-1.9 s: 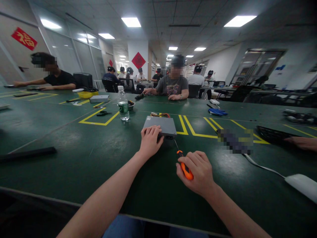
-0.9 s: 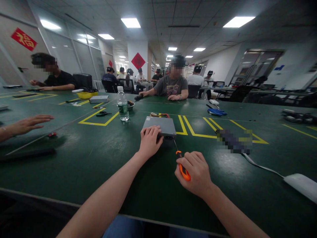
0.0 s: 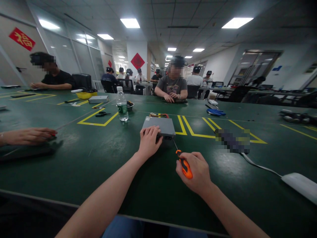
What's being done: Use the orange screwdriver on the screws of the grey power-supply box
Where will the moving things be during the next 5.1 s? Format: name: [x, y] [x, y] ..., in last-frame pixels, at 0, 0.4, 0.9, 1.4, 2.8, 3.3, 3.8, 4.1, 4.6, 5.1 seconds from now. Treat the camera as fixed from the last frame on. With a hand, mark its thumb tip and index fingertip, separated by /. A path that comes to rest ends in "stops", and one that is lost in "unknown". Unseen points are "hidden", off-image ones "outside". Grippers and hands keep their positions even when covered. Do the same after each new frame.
orange and black screwdriver: [182, 161] [182, 161] [182, 161] [182, 161] [179, 162] [180, 162] [180, 163] [179, 163] [182, 161] [173, 163]
right hand: [178, 162]/[179, 158] [178, 163]/[177, 159] [177, 163]/[178, 159] [177, 163]/[177, 159] [177, 163]/[175, 160] [177, 162]/[176, 159] [177, 162]/[176, 160] [177, 163]/[174, 161] [179, 161]/[177, 159] [172, 165]/[168, 160]

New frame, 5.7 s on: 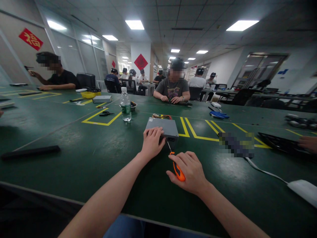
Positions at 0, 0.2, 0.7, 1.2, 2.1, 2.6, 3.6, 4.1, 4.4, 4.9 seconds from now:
right hand: [169, 170]/[170, 158] [173, 160]/[172, 155] [170, 164]/[171, 160] [174, 163]/[174, 155] [172, 166]/[171, 164] [173, 165]/[172, 164] [172, 166]/[170, 163] [173, 163]/[173, 159] [170, 165]/[171, 160] [170, 165]/[170, 159]

